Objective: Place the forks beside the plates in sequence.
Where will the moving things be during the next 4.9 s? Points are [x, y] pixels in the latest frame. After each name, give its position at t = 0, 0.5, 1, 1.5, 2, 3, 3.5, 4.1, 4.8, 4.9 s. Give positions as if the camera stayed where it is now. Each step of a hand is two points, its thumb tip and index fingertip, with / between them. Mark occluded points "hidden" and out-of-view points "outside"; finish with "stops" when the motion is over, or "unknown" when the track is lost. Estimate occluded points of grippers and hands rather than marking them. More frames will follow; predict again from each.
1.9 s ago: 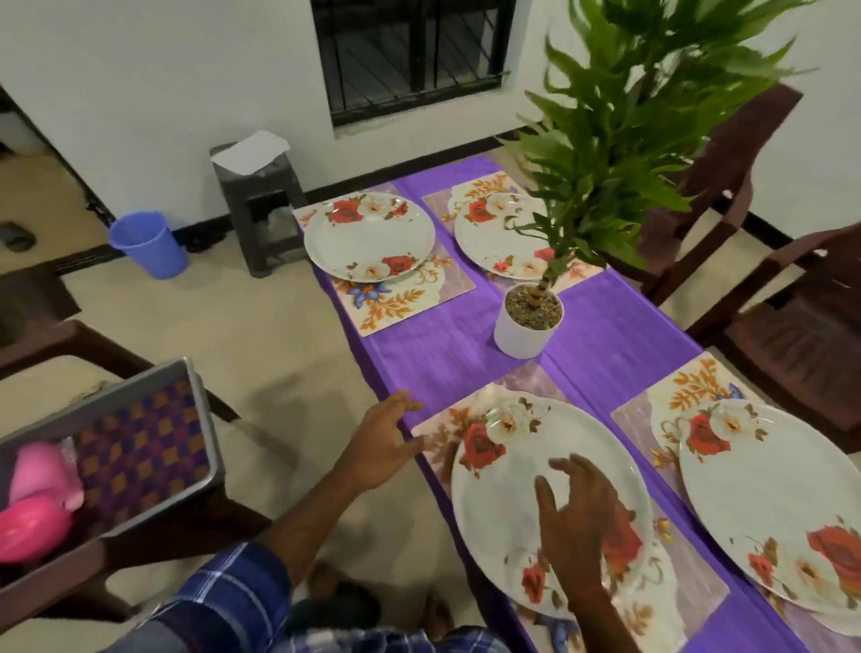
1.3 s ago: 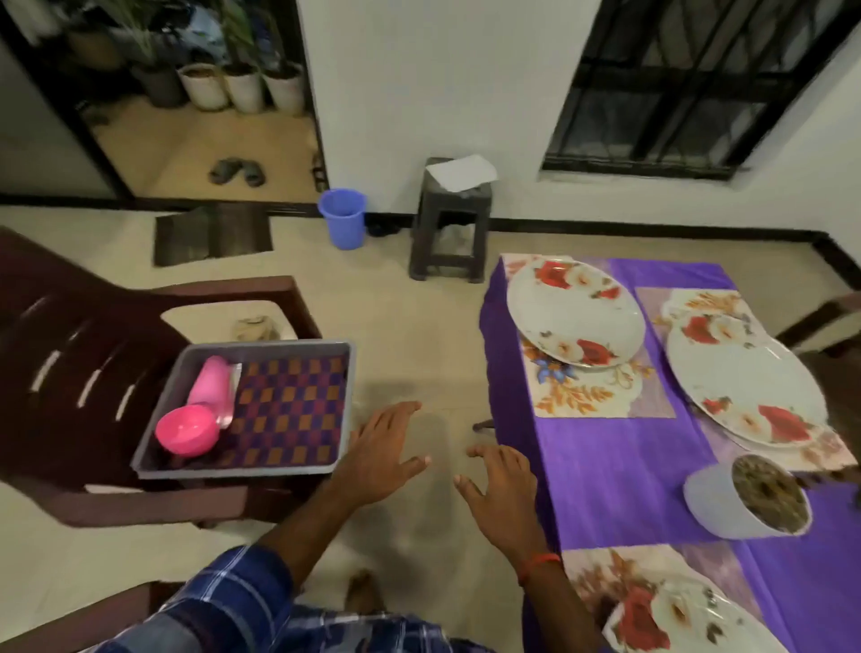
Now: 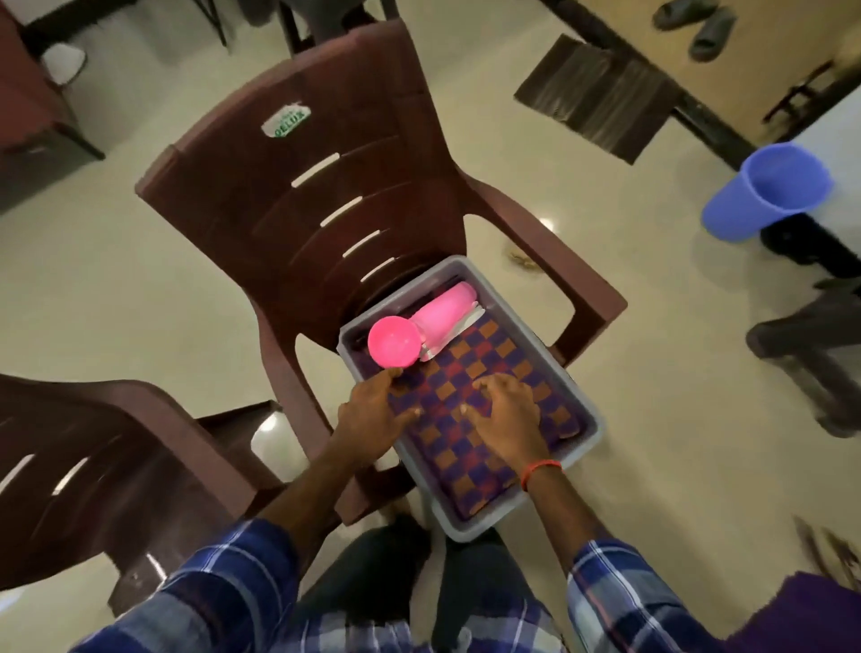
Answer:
stack of pink plastic tumblers: [444, 311] [440, 312] [467, 355] [463, 428] stops
bunch of steel forks: hidden hidden [431, 306] [425, 314] [425, 315] [431, 319] [422, 291] [463, 392] outside outside
left hand: [426, 410]/[404, 374] [404, 369]/[389, 340] [409, 361]/[392, 340] [399, 349]/[388, 340] [398, 349]/[388, 340] [402, 355]/[393, 348] [417, 337]/[406, 331] [447, 333]/[472, 335] [669, 651]/[673, 546] outside/[716, 576]
right hand: [460, 405]/[474, 388] [432, 342]/[423, 296] [443, 379]/[457, 337] [430, 321]/[429, 314] [434, 336]/[432, 324] [440, 324]/[432, 319] [430, 300]/[430, 298] [437, 353]/[436, 335] [609, 640]/[578, 634] outside

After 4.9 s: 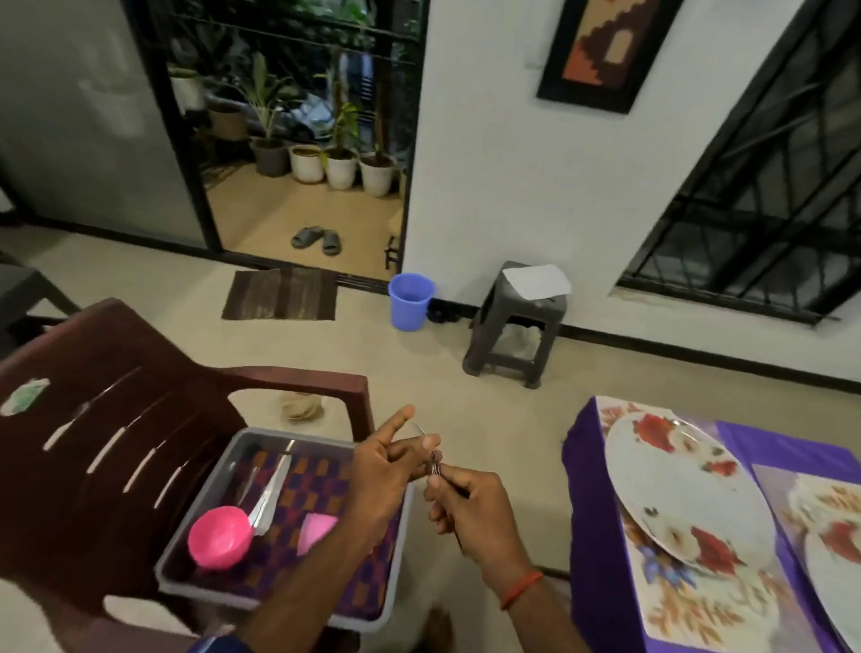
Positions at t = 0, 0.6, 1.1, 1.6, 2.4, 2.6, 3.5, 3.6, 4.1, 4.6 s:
bunch of steel forks: [441, 482] [574, 513] [631, 496] [634, 466] [602, 362] [589, 353] [623, 329] [627, 328] [635, 313] [639, 276]
steel fork: hidden hidden hidden hidden [642, 376] [651, 372] [651, 396] [652, 397] [672, 379] [672, 379]
left hand: [436, 441]/[414, 406] [571, 471]/[561, 430] [618, 458]/[629, 474] [630, 441]/[633, 450] [605, 357]/[611, 368] [594, 350]/[600, 363] [627, 341]/[629, 349] [631, 341]/[633, 349] [644, 331]/[641, 340] [650, 297]/[649, 305]
right hand: [433, 480]/[419, 488] [552, 492]/[541, 489] [612, 476]/[603, 488] [653, 445]/[654, 458] [672, 385]/[678, 382] [684, 387]/[691, 385] [681, 408]/[679, 412] [683, 409]/[680, 415] [703, 401]/[702, 403] [677, 316]/[677, 318]

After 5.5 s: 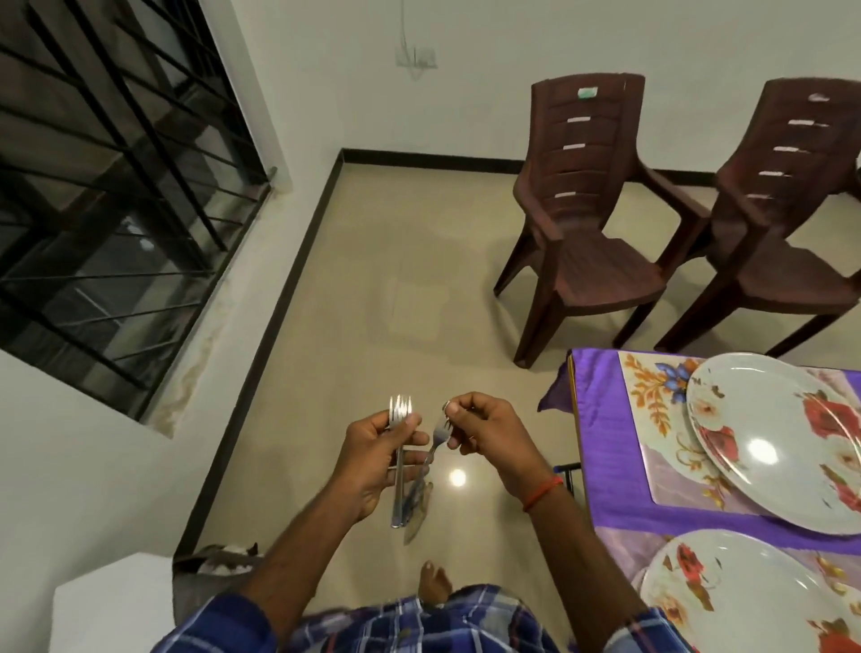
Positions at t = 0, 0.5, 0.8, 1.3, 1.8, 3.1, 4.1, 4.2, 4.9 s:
bunch of steel forks: [400, 462] [407, 361] [405, 288] [432, 253] [512, 222] [670, 221] [791, 268] [798, 273] [827, 285]
steel fork: [426, 464] [459, 375] [463, 316] [482, 275] [554, 231] [692, 233] outside outside outside
left hand: [417, 418]/[422, 423] [422, 329]/[433, 338] [426, 264]/[433, 272] [457, 233]/[461, 242] [545, 198]/[544, 219] [714, 221]/[702, 234] [844, 280]/[827, 290] [851, 285]/[833, 295] outside/[858, 312]
right hand: [450, 406]/[446, 414] [480, 322]/[472, 328] [475, 263]/[470, 264] [505, 235]/[503, 235] [597, 224]/[598, 220] [742, 249]/[749, 254] outside outside outside

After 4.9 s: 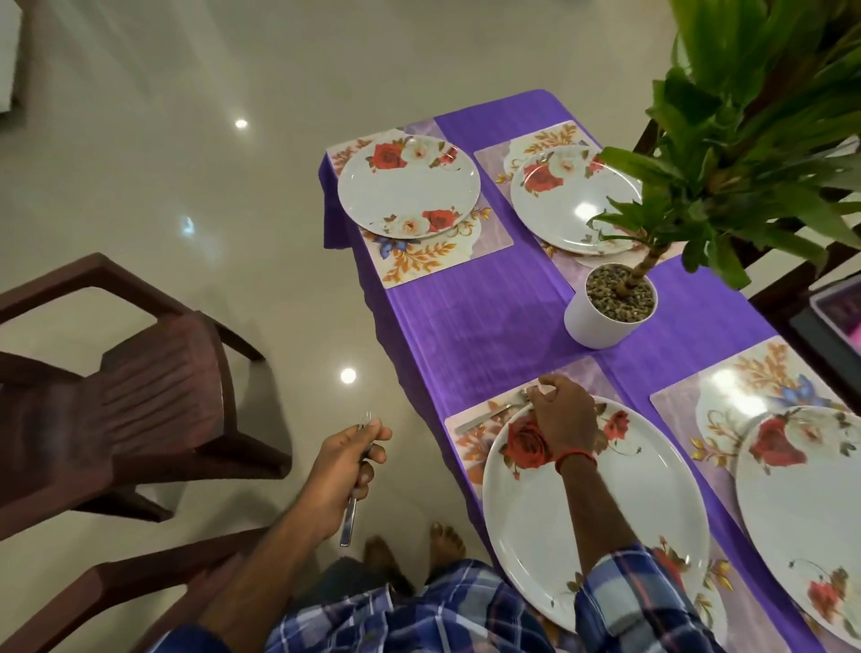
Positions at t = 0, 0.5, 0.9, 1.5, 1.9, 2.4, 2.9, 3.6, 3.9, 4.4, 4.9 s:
bunch of steel forks: [357, 482] [321, 395] [276, 352] [255, 280] [251, 202] [243, 164] [228, 129] [222, 105] [233, 95] [253, 38] [290, 8]
steel fork: hidden hidden hidden [333, 310] [353, 238] [369, 182] [402, 198] [406, 200] [411, 206] stops
left hand: [375, 419]/[389, 437] [337, 348]/[357, 355] [296, 305]/[310, 315] [276, 237]/[288, 249] [264, 165]/[276, 176] [254, 130]/[268, 145] [241, 100]/[253, 112] [234, 77]/[248, 91] [241, 70]/[255, 78] [263, 11]/[274, 30] outside/[305, 8]
right hand: [536, 383]/[541, 381] [449, 334]/[453, 334] [320, 298]/[322, 304] [306, 224]/[305, 231] [335, 139]/[336, 138] [364, 105]/[370, 105] [387, 125]/[392, 125] [376, 113]/[388, 117] [316, 78]/[316, 81] [269, 7]/[271, 16] outside

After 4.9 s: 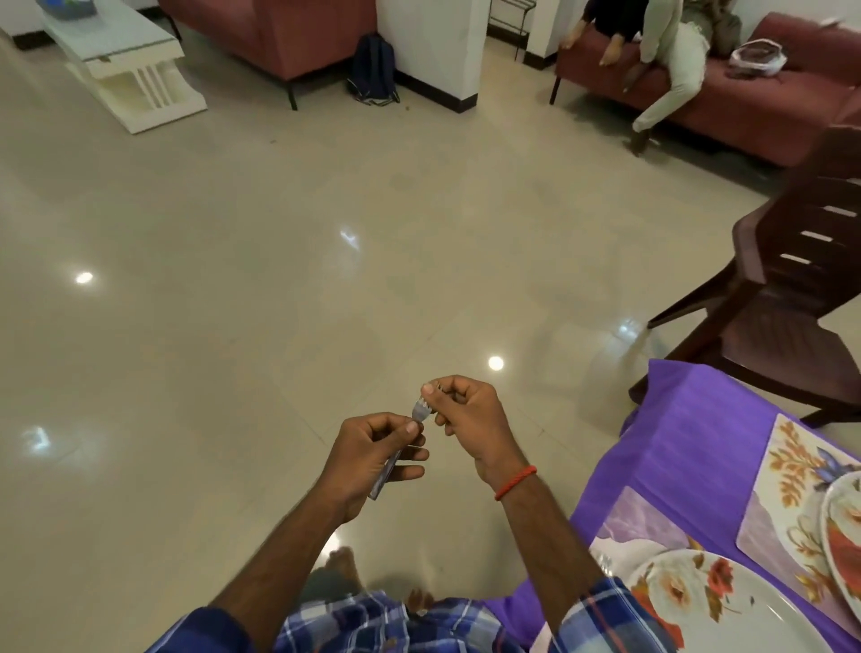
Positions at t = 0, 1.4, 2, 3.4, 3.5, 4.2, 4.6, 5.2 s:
bunch of steel forks: [400, 448] [529, 229] [604, 201] [858, 244] outside outside outside outside
left hand: [413, 425]/[420, 432] [523, 242]/[515, 247] [597, 214]/[591, 216] [836, 263]/[831, 267] [858, 272]/[852, 275] outside outside outside
right hand: [425, 387]/[424, 395] [550, 216]/[549, 229] [629, 196]/[623, 211] outside outside outside outside outside

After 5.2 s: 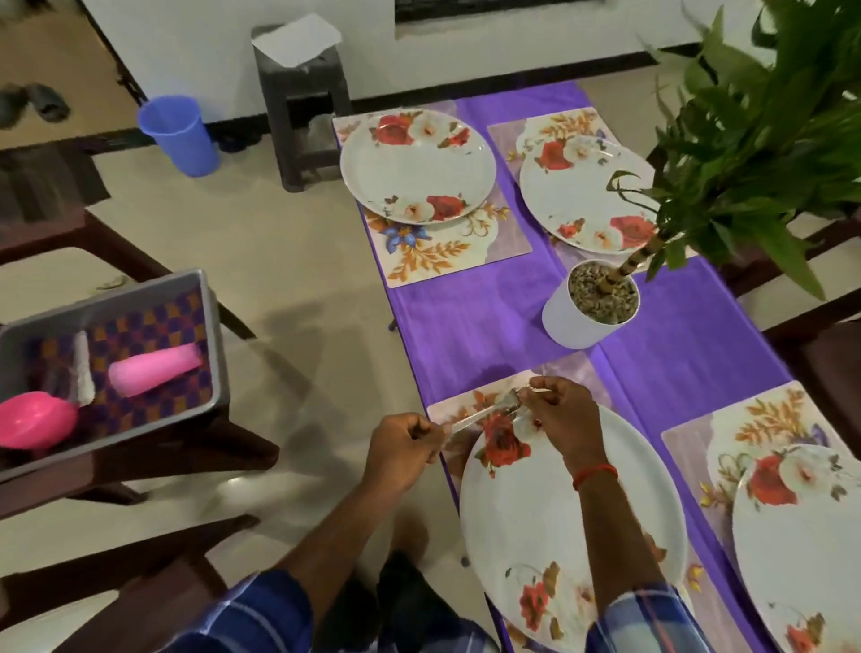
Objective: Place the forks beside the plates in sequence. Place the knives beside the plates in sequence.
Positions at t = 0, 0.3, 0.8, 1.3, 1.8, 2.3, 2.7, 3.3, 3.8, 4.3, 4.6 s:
bunch of steel forks: [478, 416] [489, 400] [470, 415] hidden hidden hidden hidden hidden hidden hidden hidden
bunch of steel table knives: [83, 368] [83, 368] [83, 368] [83, 368] [83, 368] [83, 368] [83, 368] [83, 368] [119, 372] [125, 372] [128, 374]
left hand: [448, 427]/[442, 446] [463, 409]/[443, 434] [403, 379]/[396, 382] [264, 352]/[246, 329] [49, 348]/[41, 335] outside [6, 345]/outside [25, 364]/[21, 378] [32, 379]/[23, 388] [43, 370]/[54, 382] [45, 374]/[51, 384]
right hand: [524, 390]/[528, 387] [516, 380]/[532, 373] [471, 350]/[496, 326] [271, 350]/[288, 314] [84, 357]/[88, 328] [18, 361]/[27, 342] [15, 346]/[28, 337] [64, 370]/[52, 366] [106, 355]/[97, 357] [109, 355]/[113, 353] [111, 355]/[118, 355]

